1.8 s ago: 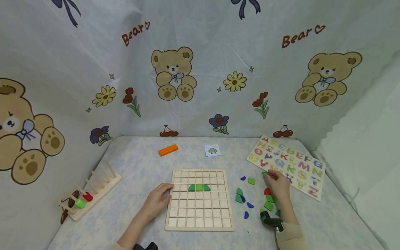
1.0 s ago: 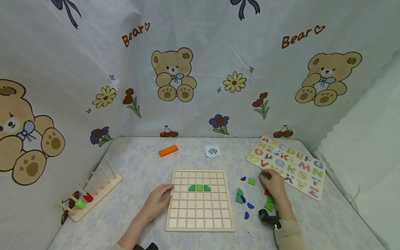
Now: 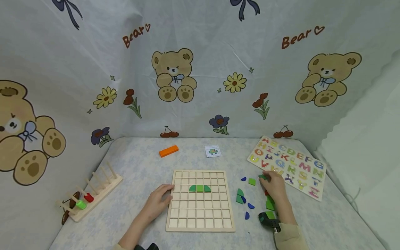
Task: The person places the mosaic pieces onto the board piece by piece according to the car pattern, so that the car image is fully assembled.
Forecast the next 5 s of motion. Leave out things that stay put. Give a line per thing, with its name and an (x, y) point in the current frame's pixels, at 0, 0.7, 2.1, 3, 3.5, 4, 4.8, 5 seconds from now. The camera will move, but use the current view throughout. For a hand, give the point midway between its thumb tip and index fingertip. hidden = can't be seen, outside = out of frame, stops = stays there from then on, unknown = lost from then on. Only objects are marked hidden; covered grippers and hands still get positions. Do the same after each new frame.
dark green quarter-circle tile: (262, 177) (261, 178) (263, 171) (232, 167) (210, 171) (192, 177) (184, 183) (184, 185)
right hand: (265, 176) (266, 178) (268, 171) (237, 167) (214, 172) (195, 177) (187, 183) (187, 185)

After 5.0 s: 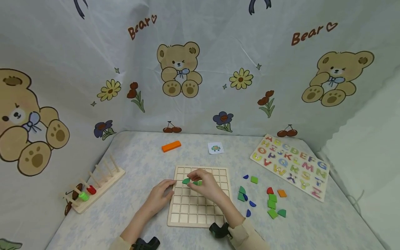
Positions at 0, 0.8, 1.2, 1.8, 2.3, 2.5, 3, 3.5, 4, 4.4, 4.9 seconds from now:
dark green quarter-circle tile: (186, 181) (185, 191) stops
right hand: (189, 182) (188, 190) (189, 191) (188, 191) (198, 185) (213, 184) (255, 175) (261, 177) (260, 179) stops

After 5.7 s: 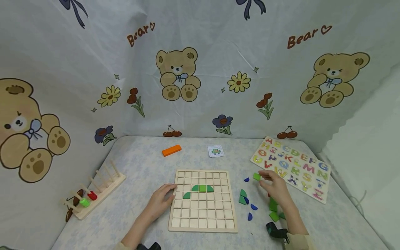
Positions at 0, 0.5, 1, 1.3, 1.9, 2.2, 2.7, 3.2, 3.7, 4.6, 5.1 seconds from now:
light green square tile: (257, 176) (246, 175) (229, 179) (220, 183) (202, 187) (196, 189) (194, 193) stops
right hand: (263, 177) (251, 176) (233, 180) (224, 183) (206, 187) (200, 190) (198, 193) (198, 195) (198, 196) (205, 189) (234, 182)

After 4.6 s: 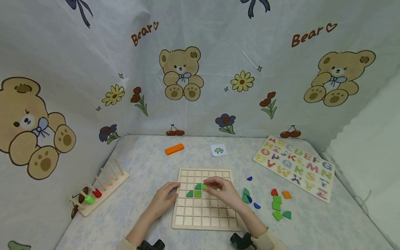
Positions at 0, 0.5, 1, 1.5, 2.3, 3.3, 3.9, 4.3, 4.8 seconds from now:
orange square tile: (286, 195) (286, 195) (286, 195) (286, 195) (286, 194) (288, 195) (289, 189) (276, 184) (256, 182)
right hand: (208, 187) (237, 181) (274, 183) (299, 187) (292, 192) (294, 197) (295, 191) (281, 185) (261, 184)

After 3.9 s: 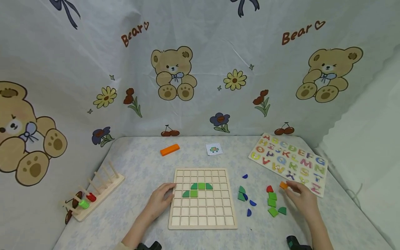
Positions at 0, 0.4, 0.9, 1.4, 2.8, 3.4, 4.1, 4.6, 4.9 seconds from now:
orange square tile: (284, 185) (270, 181) (250, 180) (231, 180) (203, 192) stops
right hand: (289, 187) (276, 182) (256, 181) (236, 181) (206, 193) (205, 194) (204, 194) (215, 182) (234, 177)

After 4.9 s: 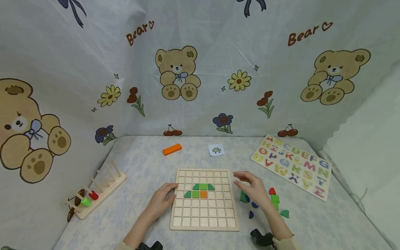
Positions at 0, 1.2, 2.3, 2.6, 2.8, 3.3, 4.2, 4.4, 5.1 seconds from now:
red quarter-circle tile: (272, 191) (272, 191) (271, 190) (272, 188) (273, 188) (272, 188) (272, 188) (273, 187) (257, 180)
right hand: (237, 178) (278, 183) (276, 188) (277, 188) (277, 188) (276, 187) (273, 187) (274, 186) (259, 180)

